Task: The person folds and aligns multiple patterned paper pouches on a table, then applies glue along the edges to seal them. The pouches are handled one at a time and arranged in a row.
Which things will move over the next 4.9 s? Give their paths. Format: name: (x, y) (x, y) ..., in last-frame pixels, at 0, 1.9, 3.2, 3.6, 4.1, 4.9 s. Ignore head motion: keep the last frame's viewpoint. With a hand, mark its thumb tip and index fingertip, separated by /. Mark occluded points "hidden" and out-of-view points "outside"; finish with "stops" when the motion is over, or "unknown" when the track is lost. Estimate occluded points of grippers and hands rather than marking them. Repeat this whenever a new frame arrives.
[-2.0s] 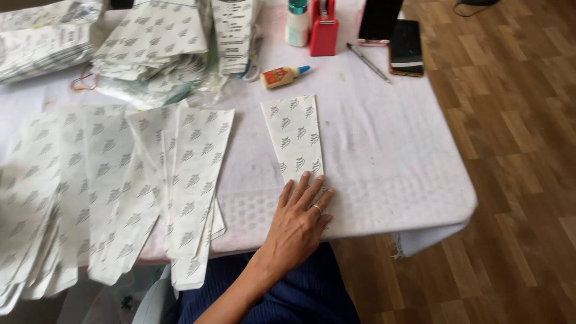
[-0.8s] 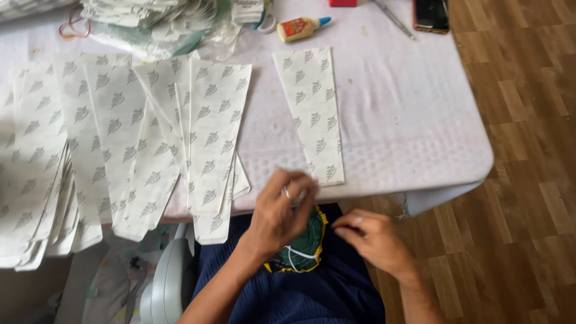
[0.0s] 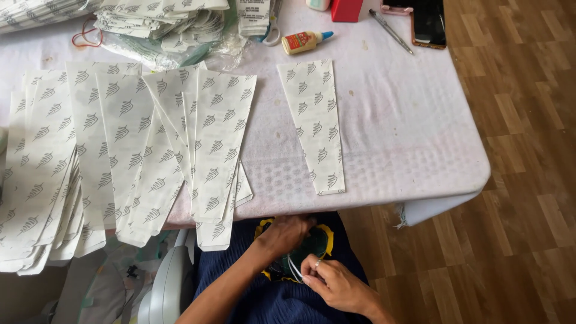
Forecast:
round cloth pad with yellow trim: (301, 250) (313, 252) stops
leaf-patterned paper pouch: (314, 124) (314, 124) (359, 129) (420, 122) stops
leaf-patterned paper pouch: (220, 142) (220, 142) (276, 134) (329, 126) stops
left hand: (302, 228)/(315, 218) (324, 201)/(323, 188) (263, 191)/(280, 151) (358, 159)/(352, 131) (333, 206)/(332, 190) (334, 193)/(332, 194)
right hand: (304, 277)/(306, 276) (416, 303)/(400, 302) (373, 194)/(367, 173) (433, 178)/(428, 159) (335, 204)/(334, 190) (344, 194)/(350, 197)

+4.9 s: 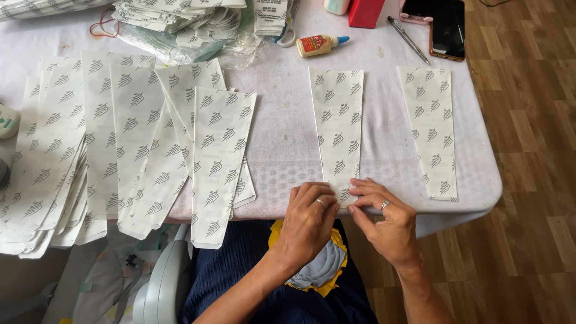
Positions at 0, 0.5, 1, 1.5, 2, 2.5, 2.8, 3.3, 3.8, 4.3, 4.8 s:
leaf-patterned paper pouch: (430, 131) (430, 131) (457, 132) (474, 131) (474, 136) stops
leaf-patterned paper pouch: (337, 135) (340, 134) (404, 134) (428, 135) (435, 136) stops
leaf-patterned paper pouch: (219, 162) (219, 162) (219, 162) (219, 162) (222, 155) (334, 136) (336, 139) (332, 136) (332, 136) (399, 135) (401, 135)
left hand: (338, 202)/(335, 203) (330, 203)/(339, 186) (406, 201)/(416, 180) (437, 200)/(443, 182) (216, 194)/(235, 147) (346, 144)/(340, 120) (333, 210)/(333, 199) (337, 209)/(334, 208) (325, 206)/(336, 185) (394, 203)/(405, 182) (393, 202)/(412, 180)
right hand: (348, 204)/(354, 207) (359, 204)/(356, 198) (457, 193)/(459, 178) (474, 194)/(474, 181) (469, 204)/(471, 195) (343, 208)/(337, 195) (343, 217)/(347, 208) (346, 209)/(348, 208) (366, 201)/(363, 199) (442, 202)/(446, 185) (441, 203)/(446, 186)

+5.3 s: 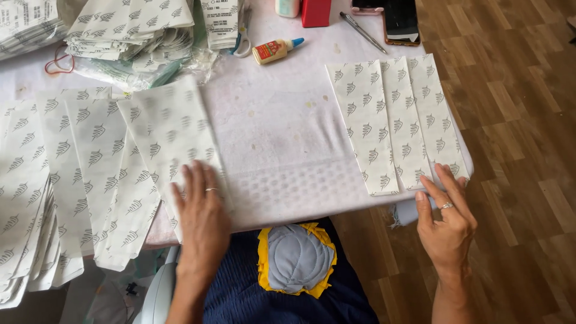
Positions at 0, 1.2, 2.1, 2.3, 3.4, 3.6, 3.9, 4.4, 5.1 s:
leaf-patterned paper pouch: (180, 148) (294, 140) (306, 135) (331, 132) stops
leaf-patterned paper pouch: (182, 206) (182, 206) (182, 206) (182, 206) (235, 150) (259, 133) (259, 133) (263, 142) (264, 142)
left hand: (203, 217)/(210, 164) (310, 212)/(308, 208) (317, 207)/(322, 185) (341, 204)/(346, 183) (262, 207)/(280, 153) (295, 173)/(298, 150) (266, 217)/(264, 196) (284, 222)/(282, 211) (285, 209)/(280, 201)
right hand: (420, 191)/(423, 179) (323, 208)/(324, 205) (371, 193)/(364, 179) (383, 192)/(383, 177) (339, 200)/(336, 185) (338, 200)/(337, 185) (313, 210)/(310, 195) (298, 216)/(297, 210) (299, 204)/(300, 207)

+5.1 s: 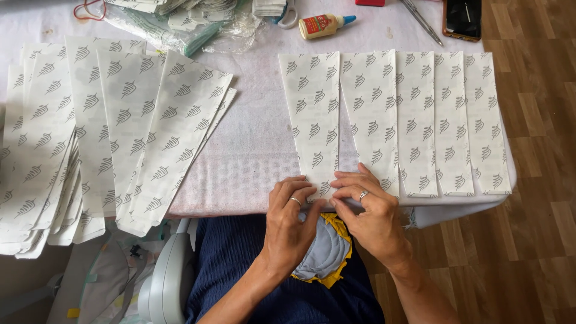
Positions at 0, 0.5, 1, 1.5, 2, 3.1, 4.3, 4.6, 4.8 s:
leaf-patterned paper pouch: (313, 123) (318, 123) (337, 124) stops
leaf-patterned paper pouch: (177, 133) (177, 133) (177, 133) (198, 136) (293, 124) (299, 125) (306, 126) stops
leaf-patterned paper pouch: hidden hidden hidden hidden (172, 146) (172, 146) (260, 125) stops
left hand: (318, 197)/(315, 189) (318, 200)/(328, 176) (333, 196)/(347, 175) (195, 199)/(201, 153) (315, 158)/(300, 132) (302, 199)/(299, 201) (271, 158)/(272, 133) (275, 159)/(275, 134) (271, 161)/(270, 141)
right hand: (332, 194)/(335, 198) (378, 191)/(379, 174) (379, 193)/(382, 176) (342, 202)/(335, 185) (342, 200)/(336, 182) (317, 199)/(319, 201) (326, 200)/(309, 189) (333, 202)/(308, 187) (328, 199)/(305, 185)

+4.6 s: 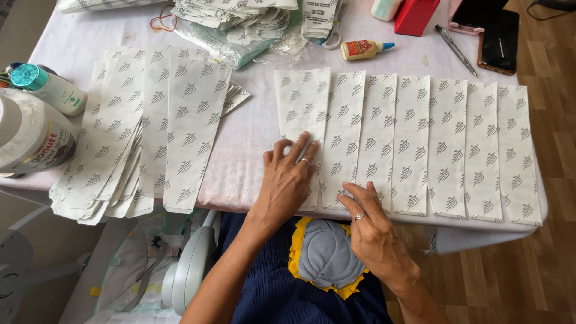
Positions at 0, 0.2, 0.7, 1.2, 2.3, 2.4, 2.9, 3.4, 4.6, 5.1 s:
leaf-patterned paper pouch: (193, 131) (193, 131) (193, 131) (193, 131) (269, 133) (265, 132) (253, 137) (254, 135) (263, 137) (263, 137)
leaf-patterned paper pouch: (156, 121) (156, 121) (156, 121) (156, 121) (156, 121) (156, 121) (156, 121) (156, 121) (214, 125) (176, 134)
left hand: (310, 166)/(314, 143) (309, 167)/(310, 148) (296, 212)/(296, 203) (294, 201)/(295, 199) (277, 174)/(279, 151) (273, 171)/(274, 151) (260, 211)/(258, 203) (258, 198)/(257, 198) (236, 178)/(236, 157) (225, 191)/(222, 185)
right hand: (364, 212)/(341, 195) (359, 207)/(339, 192) (308, 211)/(311, 204) (309, 203)/(312, 204) (316, 205)/(305, 193) (316, 203)/(304, 191) (270, 212)/(270, 203) (269, 201)/(273, 202) (276, 202)/(267, 192) (250, 205)/(240, 194)

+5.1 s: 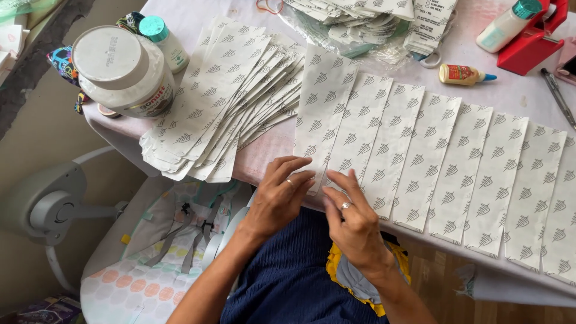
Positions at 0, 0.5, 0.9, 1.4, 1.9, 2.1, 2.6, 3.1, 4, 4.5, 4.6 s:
leaf-patterned paper pouch: (322, 117) (320, 116) (313, 117) (313, 124) stops
leaf-patterned paper pouch: (219, 92) (219, 92) (219, 92) (216, 89) (255, 88) (262, 86) (296, 95) (304, 106) (293, 108) stops
left hand: (311, 180)/(313, 173) (300, 189)/(301, 187) (298, 181)/(301, 180) (239, 138)/(210, 117) (234, 127)/(227, 123) (240, 125)/(240, 125) (263, 160)/(284, 148) (270, 166)/(277, 154) (265, 173)/(264, 172) (268, 172)/(263, 166) (267, 173)/(264, 165)
right hand: (330, 199)/(324, 187) (308, 194)/(311, 192) (312, 190)/(315, 190) (315, 191)/(310, 180) (315, 192)/(310, 182) (315, 192)/(309, 182) (316, 193)/(305, 176) (299, 185)/(289, 172) (274, 180)/(279, 178) (279, 176)/(283, 175) (279, 177)/(283, 175)

